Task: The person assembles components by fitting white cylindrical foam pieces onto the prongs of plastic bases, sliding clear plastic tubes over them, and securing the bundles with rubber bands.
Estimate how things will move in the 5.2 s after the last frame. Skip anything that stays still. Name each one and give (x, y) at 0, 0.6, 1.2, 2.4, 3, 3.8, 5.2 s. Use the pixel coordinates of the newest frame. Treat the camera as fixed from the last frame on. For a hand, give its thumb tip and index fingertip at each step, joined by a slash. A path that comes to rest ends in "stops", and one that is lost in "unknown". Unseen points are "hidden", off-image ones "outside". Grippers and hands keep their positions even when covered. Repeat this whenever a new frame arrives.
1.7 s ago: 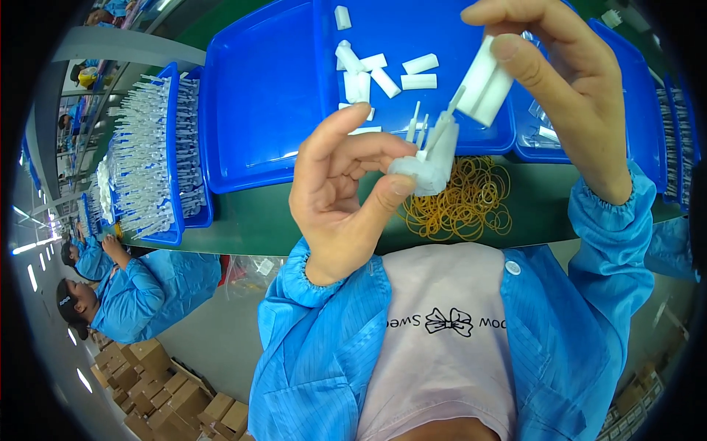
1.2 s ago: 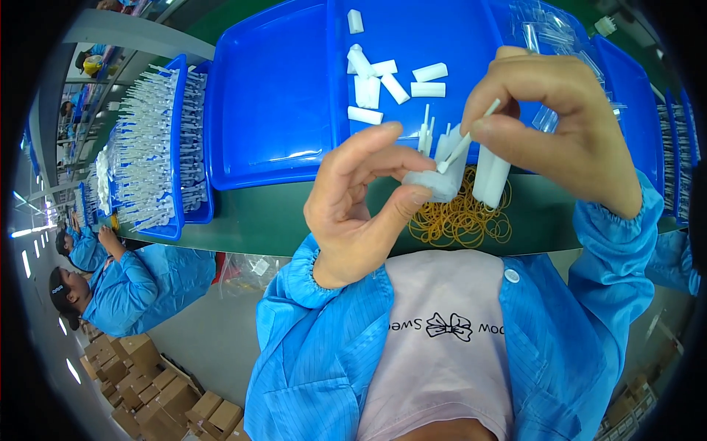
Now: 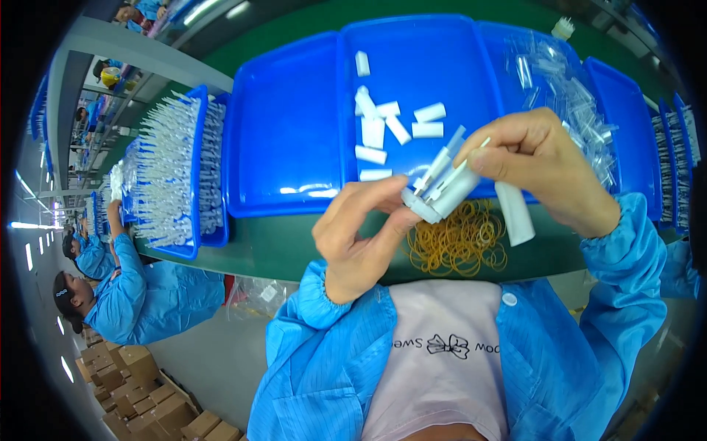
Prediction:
pronged plastic base with white foam: (437, 190) (415, 158) (417, 162) hidden hidden (659, 182) (638, 63)
white foam piece: (514, 213) (453, 259) stops
thin white plastic prong: (461, 169) hidden hidden hidden hidden hidden (656, 72)
left hand: (420, 214)/(401, 180) (402, 185)/(384, 147) (405, 188)/(389, 150) unknown
right hand: (475, 161)/(461, 163) (453, 168)/(451, 157) (453, 164)/(456, 157) (566, 193)/(567, 178) (596, 208)/(603, 197) (636, 191)/(659, 174) unknown

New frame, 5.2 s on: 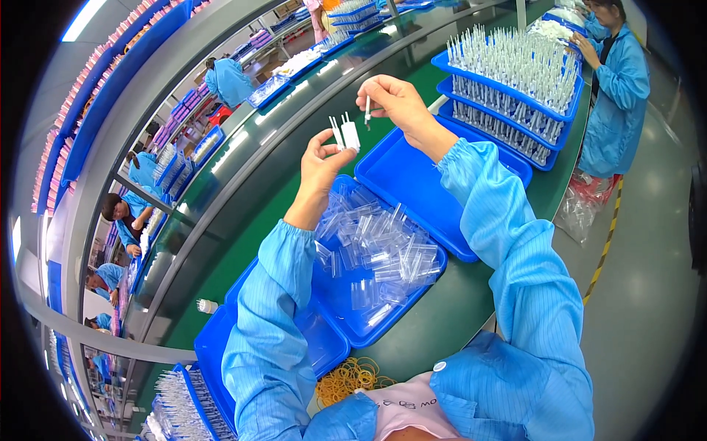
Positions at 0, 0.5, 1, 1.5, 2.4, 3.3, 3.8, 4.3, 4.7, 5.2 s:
pronged plastic base with white foam: (347, 136) (341, 134) (367, 120) (424, 145) (540, 184) (543, 188) stops
left hand: (355, 153)/(335, 132) (348, 152)/(331, 128) (343, 266)/(342, 240) (396, 396)/(404, 375) (387, 396)/(394, 382) (390, 391)/(391, 384) (387, 392)/(392, 383) (388, 394)/(390, 386) (389, 392)/(388, 388) (261, 378)/(262, 368)
right hand: (366, 86)/(359, 94) (337, 124)/(339, 129) (349, 117)/(353, 121) (407, 145)/(411, 140) (532, 173)/(539, 166) (559, 173)/(557, 169) (556, 164)/(553, 164) (566, 180)/(572, 170) (541, 206)/(551, 190) (332, 350)/(329, 341)

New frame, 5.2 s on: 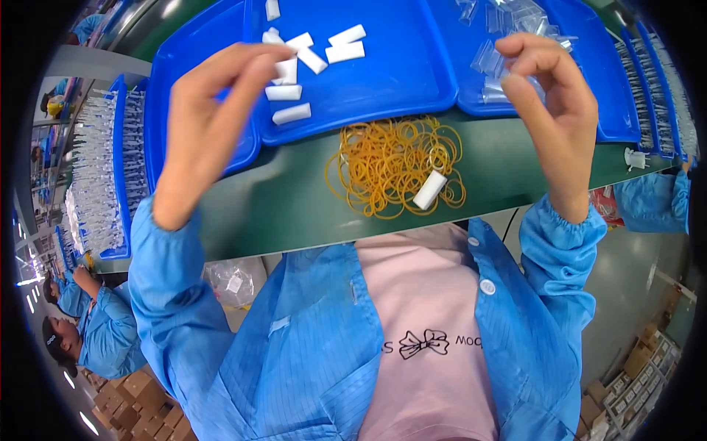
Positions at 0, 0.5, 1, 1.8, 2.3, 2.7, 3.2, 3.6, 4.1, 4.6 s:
white foam piece: (430, 190) (434, 174) (451, 142) (477, 90) (486, 96) (490, 95) (496, 93) (495, 85) (623, 148) (609, 179)
blue tray of pronged bases: (99, 171) (99, 171) (99, 171) (99, 171) (83, 193) (55, 183) (156, 103) (181, 85) (193, 70) (193, 70)
left hand: (281, 73)/(291, 58) (405, 215)/(430, 202) (425, 169)/(462, 132) (114, 277)/(129, 266) (116, 240)/(126, 249) (109, 257)/(116, 258) (181, 188)/(195, 183) (182, 192)/(208, 218) (221, 138)/(217, 125) (212, 136)/(207, 123)
right hand: (506, 81)/(512, 66) (484, 32)/(486, 19) (489, 136)/(461, 39) (482, 69)/(454, 76) (488, 75)/(461, 82) unknown

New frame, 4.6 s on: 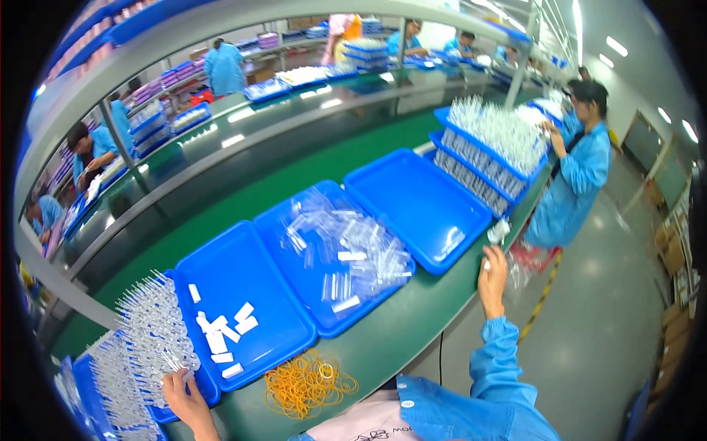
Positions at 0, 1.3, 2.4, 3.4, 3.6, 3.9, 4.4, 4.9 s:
pronged plastic base with white foam: (498, 232) (498, 224) (494, 221) (490, 225) (490, 226) (517, 198) outside hidden
white foam piece: (487, 266) hidden (501, 249) (491, 227) (491, 227) (522, 203) outside outside
left hand: (188, 382)/(183, 375) (193, 382)/(191, 382) (181, 387)/(178, 387) (186, 392)/(183, 392) (187, 396)/(184, 395) (183, 399)/(177, 397) (162, 389)/(157, 385) (159, 395)/(155, 391)
right hand: (486, 262)/(486, 250) (495, 223)/(512, 209) (498, 245)/(498, 240) (482, 225)/(494, 217) (484, 224)/(495, 218) (513, 193)/(517, 188) outside outside

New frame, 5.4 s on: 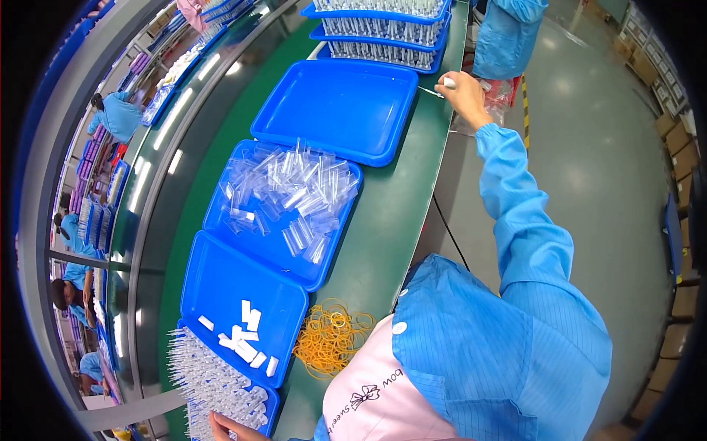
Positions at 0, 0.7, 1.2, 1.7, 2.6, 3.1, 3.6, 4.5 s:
white foam piece: (449, 83) hidden hidden (338, 338) (341, 349) (277, 310) (276, 318) (294, 352)
pronged plastic base: hidden hidden hidden hidden (236, 398) (297, 374) (302, 361) (301, 357)
left hand: (218, 417)/(215, 421) (226, 424)/(222, 423) (241, 429)/(234, 429) (286, 400)/(281, 400) (254, 398)/(243, 398) (315, 389)/(295, 384) (319, 379)/(301, 371) (318, 368)/(298, 366)

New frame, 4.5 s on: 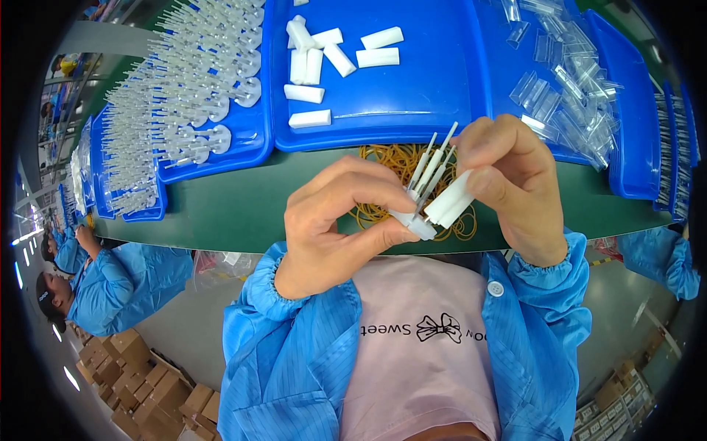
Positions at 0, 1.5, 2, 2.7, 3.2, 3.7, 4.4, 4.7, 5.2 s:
white foam piece: (452, 200) (371, 177) (382, 186) (396, 185) (352, 136) (368, 142) hidden hidden hidden
pronged plastic base: (422, 198) (352, 181) (351, 191) (361, 183) (328, 146) (345, 155) (365, 173) (359, 166) (328, 157)
white foam piece: (378, 57) (396, 108) (391, 126) (371, 181) (346, 137) (359, 143) (385, 165) (381, 166) (343, 145)
white foam piece: (382, 37) (382, 37) (382, 37) (382, 37) (377, 36) (374, 73) (376, 120) (364, 150) (327, 140)
left hand: (414, 233)/(406, 202) (335, 206)/(333, 184) (348, 219)/(309, 168) (358, 209)/(283, 140) (326, 176)/(317, 151) (327, 181)/(330, 159) (356, 200)/(354, 176) (360, 198)/(302, 138) (319, 183)/(303, 165)
right hand: (467, 182)/(469, 166) (406, 84)/(396, 90) (406, 81)/(403, 92) (376, 150)/(385, 137) (383, 33)/(377, 20) (387, 76)/(371, 60) (387, 80)/(361, 53) (375, 139)/(342, 82) (341, 60)/(342, 41)

